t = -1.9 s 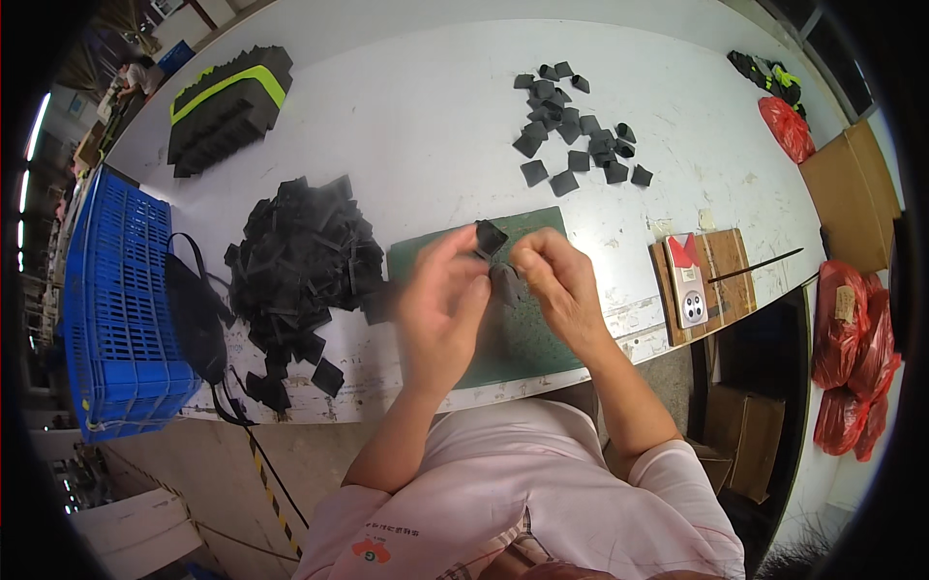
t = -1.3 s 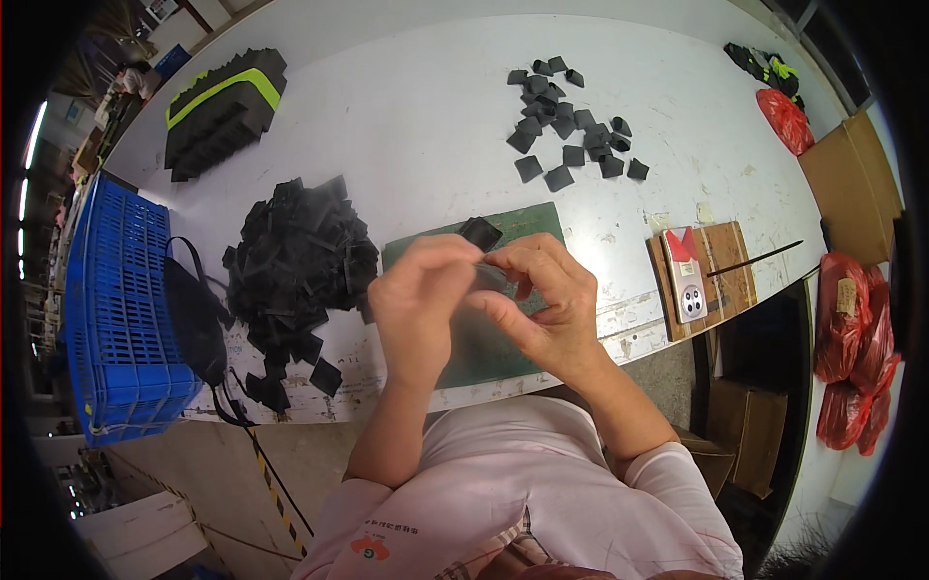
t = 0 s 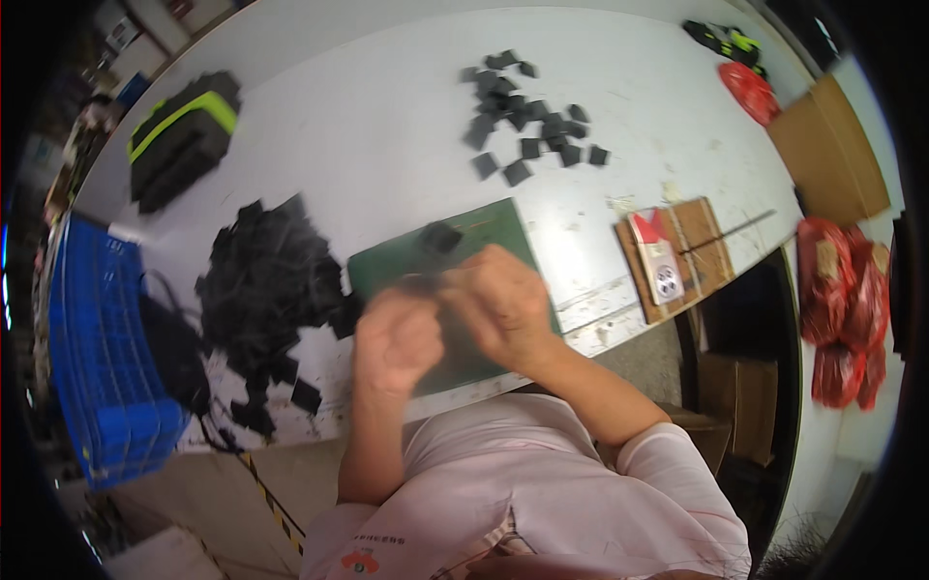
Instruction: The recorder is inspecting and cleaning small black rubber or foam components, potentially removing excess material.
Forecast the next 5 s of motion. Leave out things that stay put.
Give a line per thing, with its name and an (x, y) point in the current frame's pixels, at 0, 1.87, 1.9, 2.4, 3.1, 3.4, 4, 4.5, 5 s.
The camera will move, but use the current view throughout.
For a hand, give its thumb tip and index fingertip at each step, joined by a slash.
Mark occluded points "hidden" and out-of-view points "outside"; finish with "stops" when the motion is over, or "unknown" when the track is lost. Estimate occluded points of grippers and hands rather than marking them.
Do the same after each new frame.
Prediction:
small black rubber sleeve: (441, 236) (458, 309) (454, 315) (449, 318) (456, 322) (460, 316) (441, 280) (439, 279) (450, 292)
left hand: (398, 289)/(394, 316) (414, 307)/(409, 301) (418, 312)/(409, 305) (446, 326)/(427, 320) (444, 340)/(439, 310) (433, 312)/(431, 304) (413, 273)/(422, 251) (402, 265)/(415, 250) (425, 290)/(428, 275)
right hand: (450, 292)/(459, 287) (481, 314)/(482, 327) (473, 317)/(474, 325) (469, 320)/(468, 312) (471, 324)/(467, 312) (472, 312)/(473, 320) (450, 253)/(461, 277) (448, 256)/(461, 277) (457, 274)/(468, 291)

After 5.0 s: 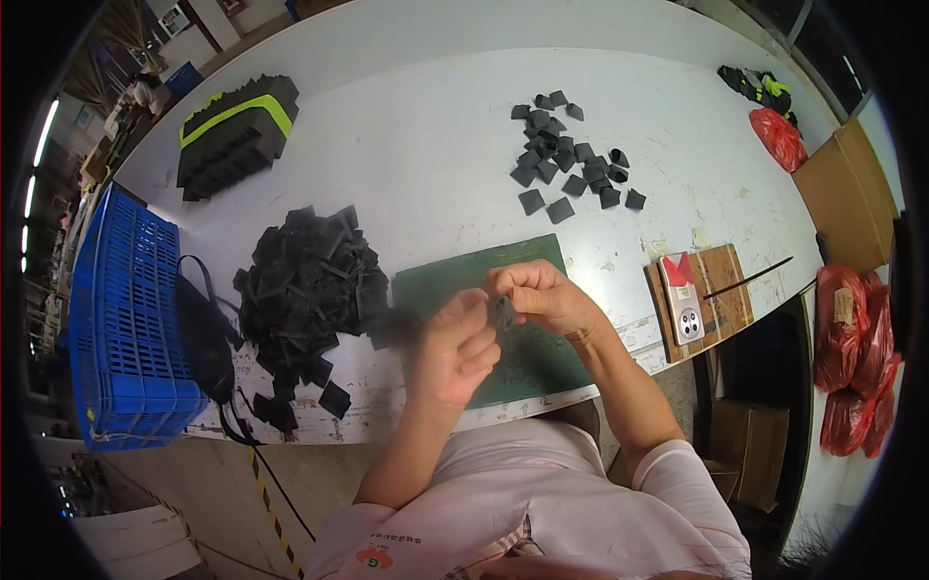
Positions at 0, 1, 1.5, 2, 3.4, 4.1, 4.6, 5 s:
small black rubber sleeve: (499, 310) (498, 301) (505, 292) (502, 288) (506, 300) (559, 227) hidden hidden
left hand: (477, 307)/(481, 293) (485, 300)/(478, 280) (493, 294)/(493, 286) (484, 290)/(484, 284) (491, 300)/(497, 285) (452, 313)/(446, 310) (415, 333)/(422, 326) (430, 343)/(428, 340)
right hand: (510, 294)/(516, 311) (501, 287)/(508, 301) (496, 313)/(509, 295) (496, 307)/(504, 292) (515, 312)/(517, 306) (574, 234)/(558, 240) (471, 359)/(472, 344) (474, 354)/(479, 352)

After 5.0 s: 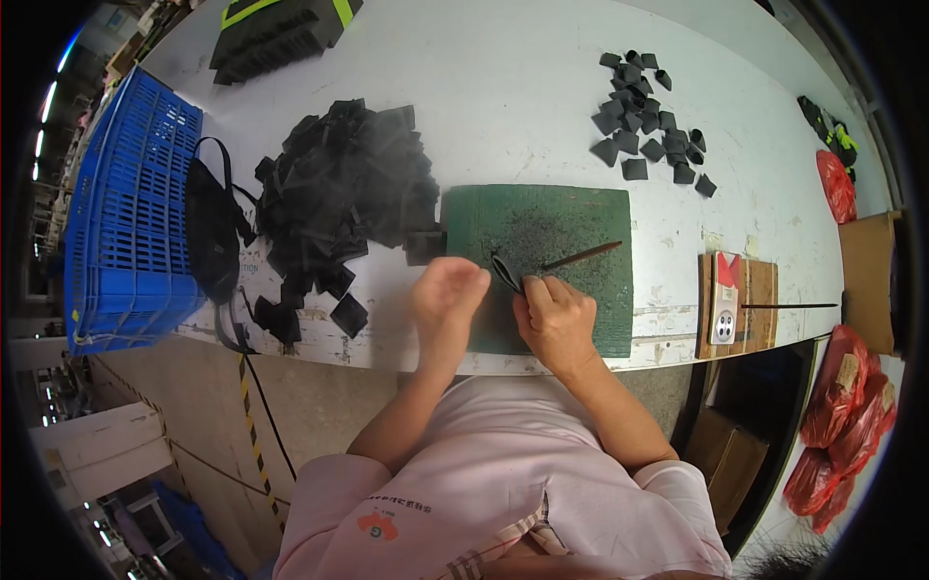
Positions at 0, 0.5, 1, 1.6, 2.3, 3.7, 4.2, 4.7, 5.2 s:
small black rubber sleeve: (505, 271) (517, 281) (528, 270) (574, 286) (576, 245) (587, 250) (576, 251) hidden hidden
small black rubber sleeve: hidden hidden (507, 255) hidden hidden hidden hidden (506, 256) (531, 273)
left hand: (481, 275)/(478, 271) (510, 292)/(507, 285) (517, 283)/(511, 271) (554, 274)/(555, 271) (542, 231)/(555, 215) (567, 251)/(564, 242) (553, 246)/(550, 232) (497, 260)/(487, 240) (514, 272)/(504, 261)
right hand: (523, 297)/(531, 296) (519, 300)/(534, 271) (533, 297)/(539, 281) (592, 289)/(593, 292) (598, 216)/(597, 252) (586, 262)/(592, 247) (583, 259)/(598, 253) (602, 265)/(595, 282) (540, 303)/(551, 303)

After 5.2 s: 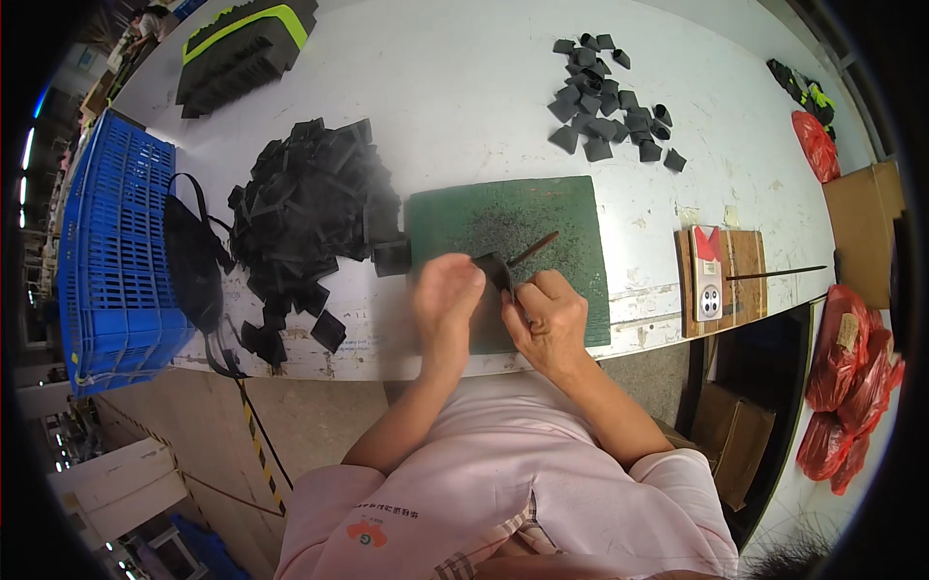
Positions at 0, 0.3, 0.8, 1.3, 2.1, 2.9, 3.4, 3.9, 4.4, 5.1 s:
small black rubber sleeve: (495, 271) (496, 277) (509, 282) (528, 286) (543, 246) (538, 244) (526, 242) hidden hidden hidden
small black rubber sleeve: (392, 257) (392, 257) (392, 257) (392, 257) (392, 257) (392, 257) (392, 257) (398, 254) (487, 279) (513, 283)
left hand: (477, 272)/(467, 262) (482, 276)/(482, 278) (504, 295)/(508, 295) (517, 292)/(514, 274) (537, 230)/(526, 184) (513, 245)/(518, 228) (505, 244)/(512, 234) (396, 269)/(379, 260) (465, 281)/(467, 267) (508, 296)/(509, 287)
right hand: (508, 300)/(519, 299) (513, 312)/(522, 309) (523, 296)/(524, 287) (543, 285)/(541, 283) (565, 244)/(572, 222) (539, 253)/(548, 242) (530, 252)/(546, 244) (583, 248)/(565, 262) (494, 306)/(504, 291) (512, 306)/(528, 278)

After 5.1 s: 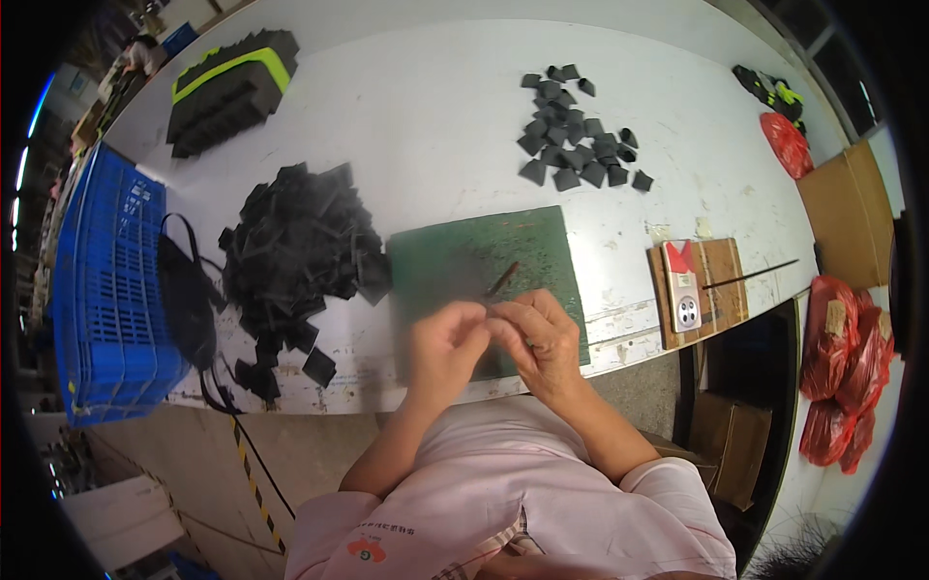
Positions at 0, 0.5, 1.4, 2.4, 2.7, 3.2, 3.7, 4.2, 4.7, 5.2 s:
small black rubber sleeve: (488, 313) (503, 304) (501, 278) (497, 268) (512, 270) (491, 275) (561, 251) (531, 164) (503, 98) (503, 98)
small black rubber sleeve: hidden hidden hidden hidden hidden hidden hidden (366, 274) (445, 304) (451, 313)
left hand: (486, 326)/(485, 317) (493, 318)/(489, 295) (477, 266)/(486, 250) (469, 265)/(469, 254) (490, 270)/(487, 260) (467, 276)/(465, 268) (522, 263)/(526, 252) (376, 279)/(365, 271) (412, 312)/(404, 297) (445, 320)/(445, 319)
right hand: (489, 334)/(501, 307) (516, 310)/(514, 310) (513, 250)/(508, 269) (517, 279)/(525, 257) (521, 279)/(526, 258) (516, 283)/(519, 267) (531, 273)/(530, 266) (506, 318)/(507, 334) (452, 296)/(454, 311) (454, 326)/(465, 312)

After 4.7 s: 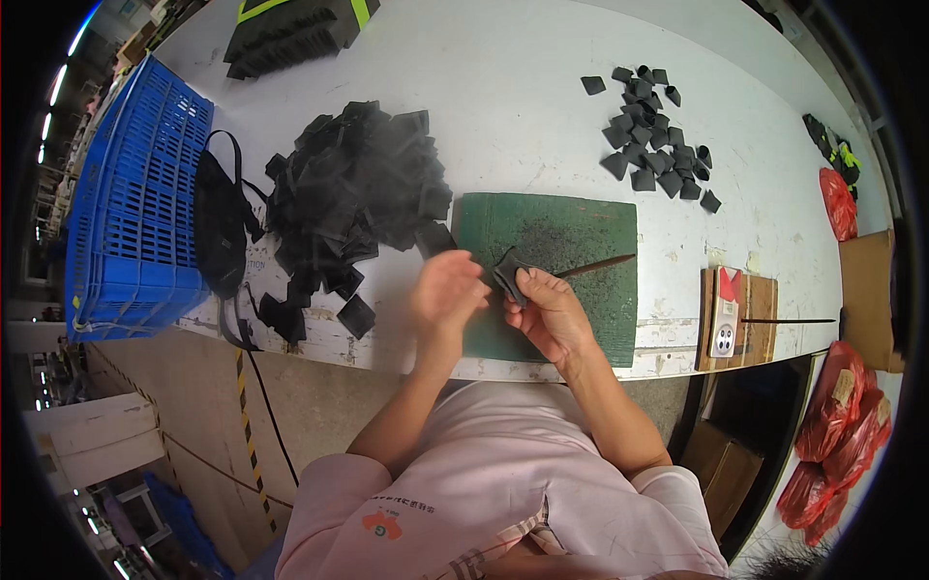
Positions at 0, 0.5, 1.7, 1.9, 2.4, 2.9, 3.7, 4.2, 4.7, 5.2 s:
small black rubber sleeve: (511, 277) (516, 288) (586, 262) (593, 252) (589, 250) (580, 258) hidden hidden hidden hidden
small black rubber sleeve: (434, 239) (434, 239) (434, 239) (434, 239) (434, 239) (434, 239) (439, 247) (544, 319) (545, 299) (577, 310)
left hand: (477, 278)/(471, 261) (508, 294)/(508, 292) (565, 235)/(579, 224) (574, 242)/(575, 213) (547, 234)/(553, 220) (544, 248)/(548, 240) (427, 253)/(421, 254) (515, 313)/(516, 304) (537, 311)/(536, 306) (545, 296)/(552, 279)
right hand: (520, 270)/(518, 286) (519, 302)/(532, 290) (613, 240)/(607, 268) (608, 245)/(601, 267) (589, 276)/(619, 249) (602, 266)/(613, 257) (542, 312)/(540, 313) (550, 287)/(544, 291) (540, 312)/(548, 300) (590, 302)/(581, 324)

